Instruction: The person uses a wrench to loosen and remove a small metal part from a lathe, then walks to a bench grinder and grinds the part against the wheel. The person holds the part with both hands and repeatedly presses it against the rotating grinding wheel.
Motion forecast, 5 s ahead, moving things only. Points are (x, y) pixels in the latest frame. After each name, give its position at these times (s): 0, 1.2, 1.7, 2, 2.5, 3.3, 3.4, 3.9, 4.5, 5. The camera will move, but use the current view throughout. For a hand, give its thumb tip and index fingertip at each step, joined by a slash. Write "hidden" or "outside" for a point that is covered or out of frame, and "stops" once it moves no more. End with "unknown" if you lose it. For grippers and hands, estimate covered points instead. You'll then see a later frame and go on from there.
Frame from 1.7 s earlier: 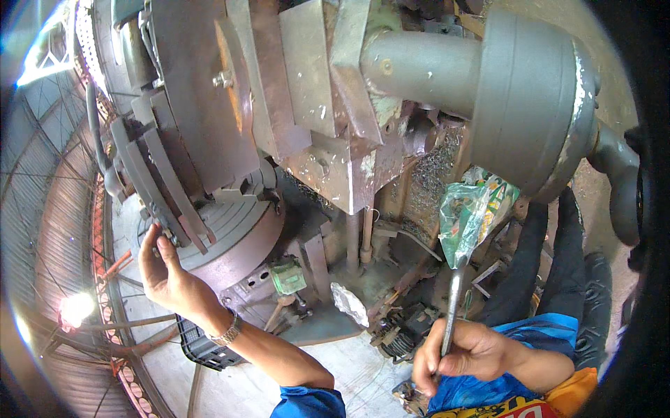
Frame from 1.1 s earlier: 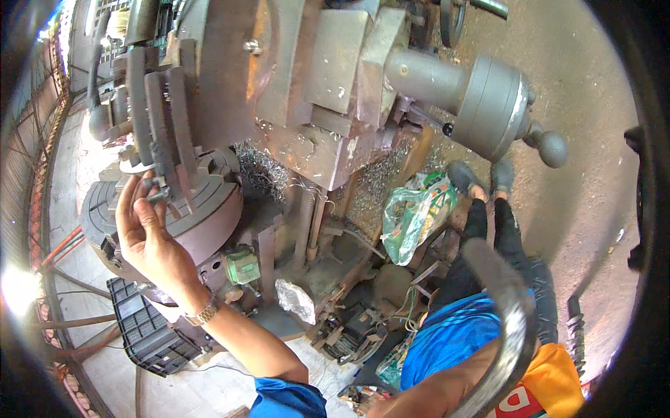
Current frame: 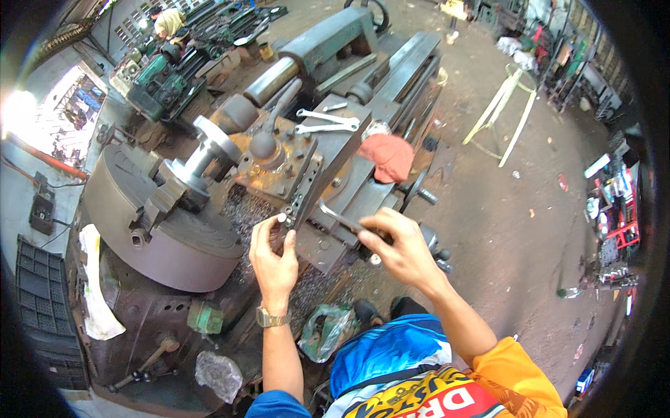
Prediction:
L-shaped steel hex key: (341, 218) (339, 150) stops
silver combination wrench: (326, 129) (326, 115) (325, 230) (318, 228) (323, 219) (317, 211) (315, 203) (285, 180) (256, 205) (251, 214)
left hand: (292, 231)/(280, 220) (296, 234)/(287, 231) (302, 235)/(281, 216) (300, 230)/(285, 216) (304, 229)/(288, 215) (304, 228)/(288, 218) (305, 228)/(288, 217) (308, 222)/(289, 215) (280, 215)/(277, 202) (243, 215)/(247, 211)
right hand: (365, 236)/(366, 225) (353, 111)/(353, 111) (355, 239)/(358, 246) (347, 237)/(349, 242) (355, 222)/(357, 231) (341, 205)/(355, 213) (328, 177)/(345, 186) (241, 119)/(255, 124) (175, 189)/(188, 187) (177, 236)/(185, 227)

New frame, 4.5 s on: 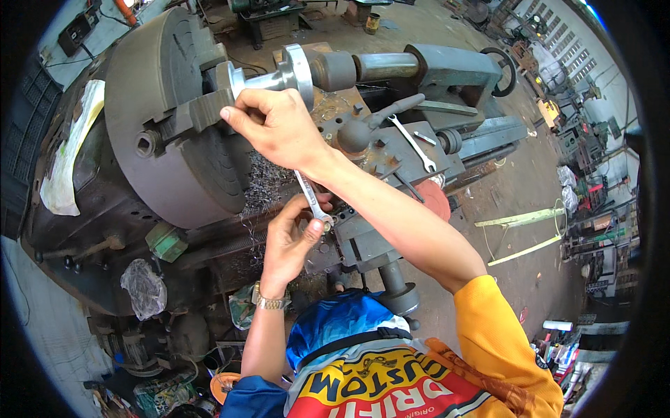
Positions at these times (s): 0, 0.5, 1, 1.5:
silver combination wrench: (308, 192) (298, 201) (301, 206) (305, 212)
left hand: (325, 219)/(325, 198) (289, 195)/(294, 191) (295, 207)/(289, 184) (193, 260)/(193, 250)
right hand: (230, 114)/(244, 119) (199, 171)/(214, 163) (223, 172)/(239, 158) (241, 133)/(256, 153)

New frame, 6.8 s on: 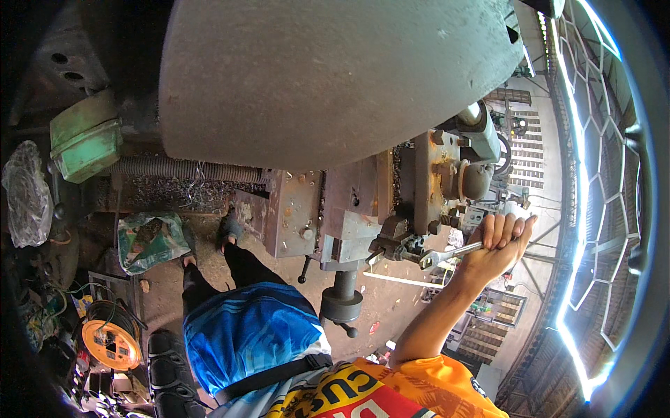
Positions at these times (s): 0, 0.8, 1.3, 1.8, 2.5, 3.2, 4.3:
silver combination wrench: (461, 251) (453, 282) (443, 314) (436, 260) (440, 258) (449, 226) (516, 237)
small metal lathe tool bit: (375, 256) (375, 256) (375, 256) (375, 256) (341, 240) (331, 239) (345, 314)
right hand: (537, 221)/(520, 233) (368, 331)/(419, 340) (400, 378)/(427, 379) (473, 262)/(455, 277) (471, 240)/(450, 260) (527, 142)/(504, 161) (554, 234)/(547, 209)

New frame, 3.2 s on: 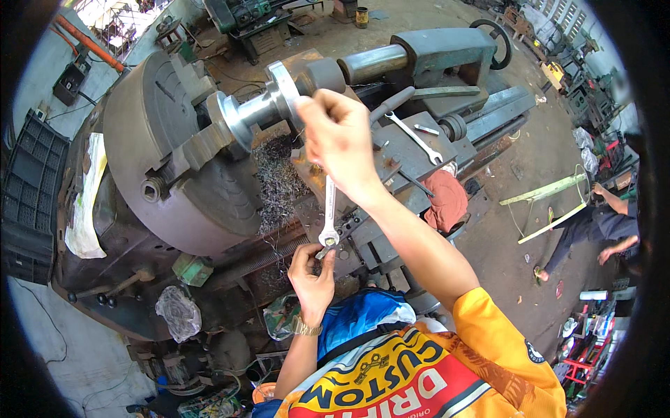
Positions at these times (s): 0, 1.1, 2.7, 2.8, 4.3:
silver combination wrench: (330, 204) (291, 194) (416, 170) (416, 170) hidden
small metal lathe tool bit: (322, 253) (309, 297) (377, 321) (375, 326) outside
left hand: (330, 252)/(321, 249) (313, 301)/(301, 298) (378, 324)/(376, 310) (376, 330)/(375, 317) outside
right hand: (296, 102)/(306, 131) (269, 176)/(265, 163) (448, 205)/(447, 198) (446, 214)/(447, 205) outside

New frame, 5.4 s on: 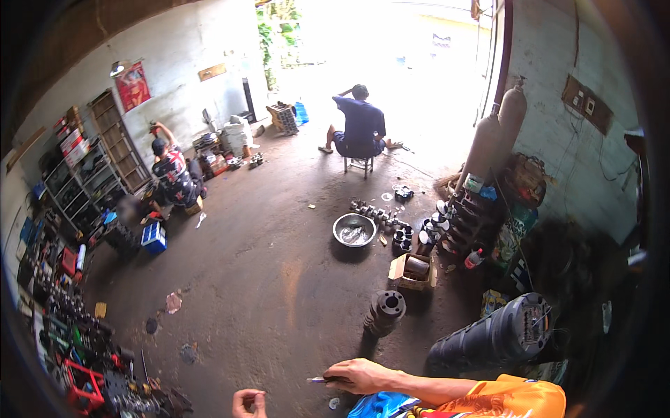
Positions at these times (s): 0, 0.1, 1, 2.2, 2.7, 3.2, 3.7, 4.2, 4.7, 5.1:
small metal lathe tool bit: (322, 379) (312, 355) (231, 177) (254, 101) (271, 89) (281, 77) (303, 67) (322, 63) (343, 61) (362, 62)
left hand: (263, 394)/(259, 393) (268, 358)/(264, 356) (224, 174)/(227, 169) (252, 99)/(254, 97) (269, 88)/(270, 86) (281, 78)/(279, 77) (302, 68)/(302, 66) (321, 62)/(320, 63) (342, 60)/(342, 60) (362, 60)/(362, 61)
right hand: (330, 387)/(326, 378) (318, 362)/(314, 354) (235, 179)/(238, 185) (254, 102)/(255, 107) (270, 89)/(271, 92) (282, 76)/(283, 78) (307, 67)/(307, 69) (326, 66)/(328, 66) (341, 96)/(339, 97) (344, 97)/(343, 98)

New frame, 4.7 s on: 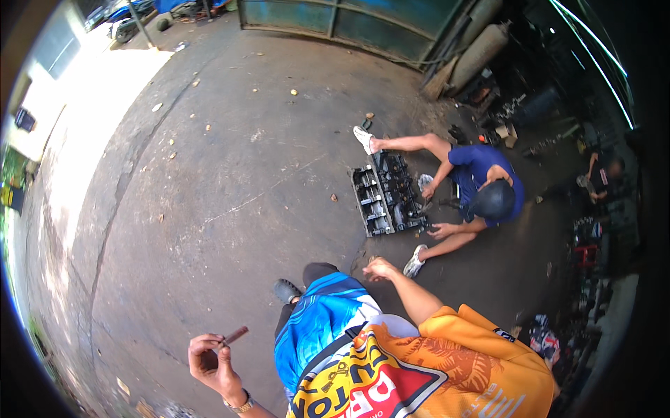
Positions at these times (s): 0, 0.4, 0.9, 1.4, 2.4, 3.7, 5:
small metal lathe tool bit: (233, 336) (170, 188) (173, 74) (169, 26) outside outside outside
left hand: (227, 345)/(215, 346) (163, 188)/(155, 194) (169, 73)/(163, 77) (169, 26)/(167, 26) outside outside outside
right hand: (360, 271)/(364, 276) (330, 267)/(333, 272) (258, 112)/(261, 120) (255, 121)/(255, 125) (222, 41)/(223, 43) outside outside

